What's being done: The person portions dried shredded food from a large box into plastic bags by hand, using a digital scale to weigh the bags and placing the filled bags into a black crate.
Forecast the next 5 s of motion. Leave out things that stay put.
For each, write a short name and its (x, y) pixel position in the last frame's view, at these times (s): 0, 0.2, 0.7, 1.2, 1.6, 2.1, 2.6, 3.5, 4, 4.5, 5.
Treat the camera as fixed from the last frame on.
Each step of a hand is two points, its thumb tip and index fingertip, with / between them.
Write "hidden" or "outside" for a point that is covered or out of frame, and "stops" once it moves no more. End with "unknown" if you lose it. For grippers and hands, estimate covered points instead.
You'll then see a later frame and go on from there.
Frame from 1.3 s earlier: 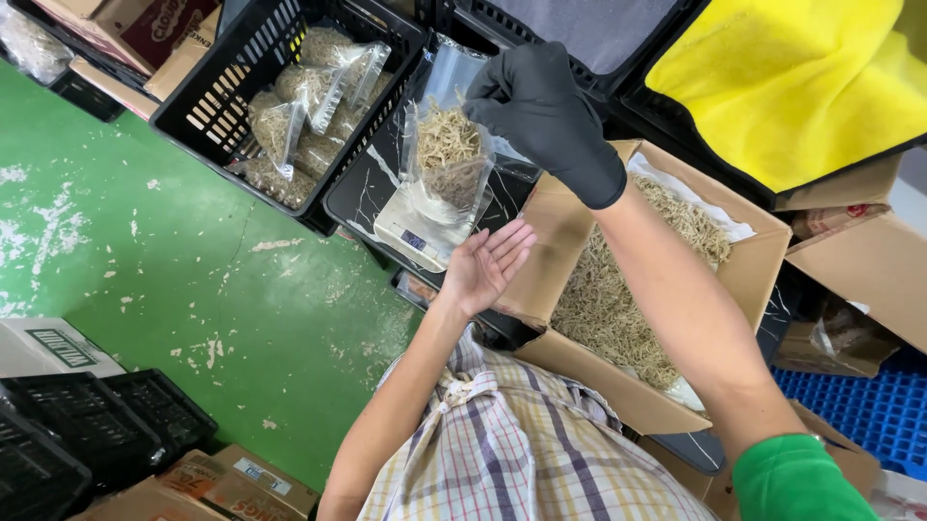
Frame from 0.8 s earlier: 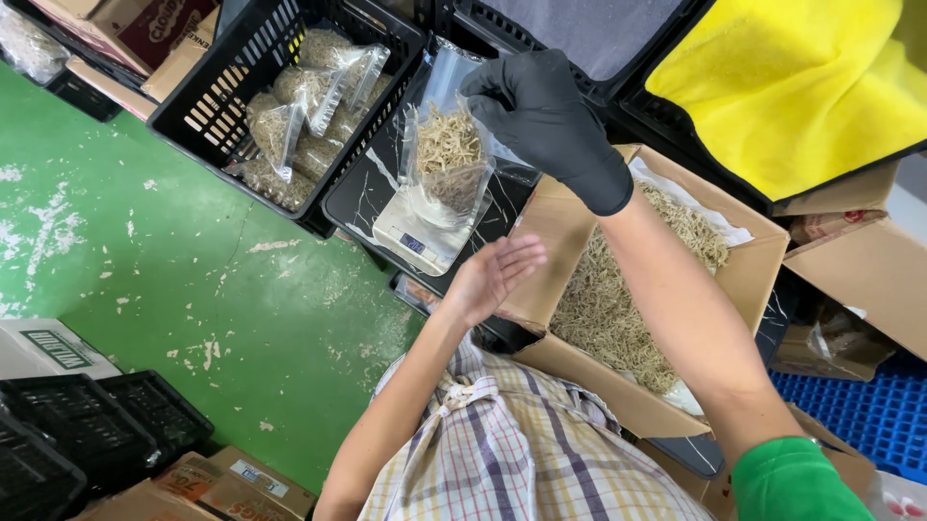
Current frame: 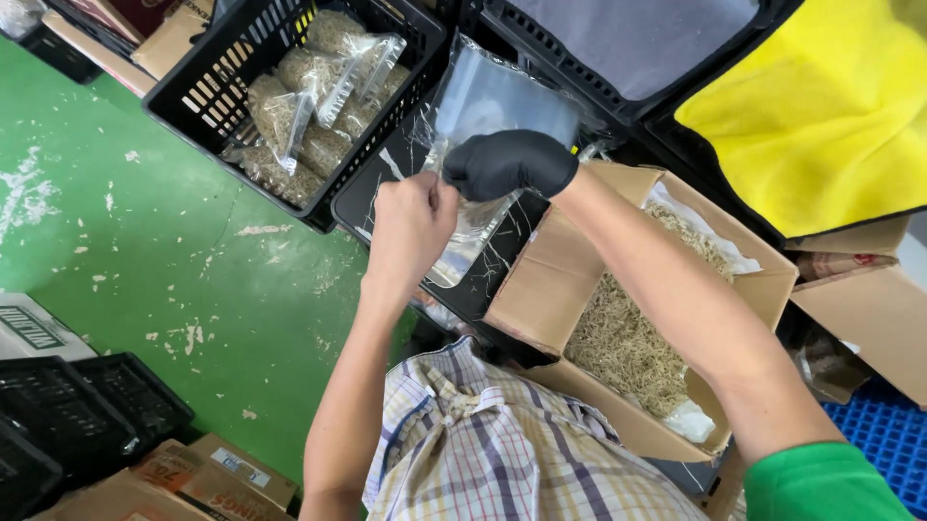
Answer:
clear zip bag of dried shredded food: (472, 203) (467, 209) (469, 199) (480, 186) (502, 185) (601, 196) (590, 215) (739, 243) (712, 241) (774, 278) (744, 286)
left hand: (442, 191)/(436, 224) (431, 197)/(430, 230) (446, 194)/(446, 227) (455, 171)/(441, 169) (494, 144)/(509, 143) (603, 140)/(616, 158) (671, 173)/(674, 194) (729, 136)/(756, 169) (660, 141)/(681, 165) (811, 249)/(803, 242) (759, 243)/(752, 246)
right hand: (463, 208)/(464, 197) (457, 213)/(457, 207) (481, 206)/(479, 197) (533, 158)/(525, 133) (512, 204)/(512, 167) (606, 234)/(621, 176) (635, 247)/(638, 246) (822, 229)/(813, 208) (823, 236)/(806, 236) (885, 260)/(846, 246) (769, 245)/(782, 240)

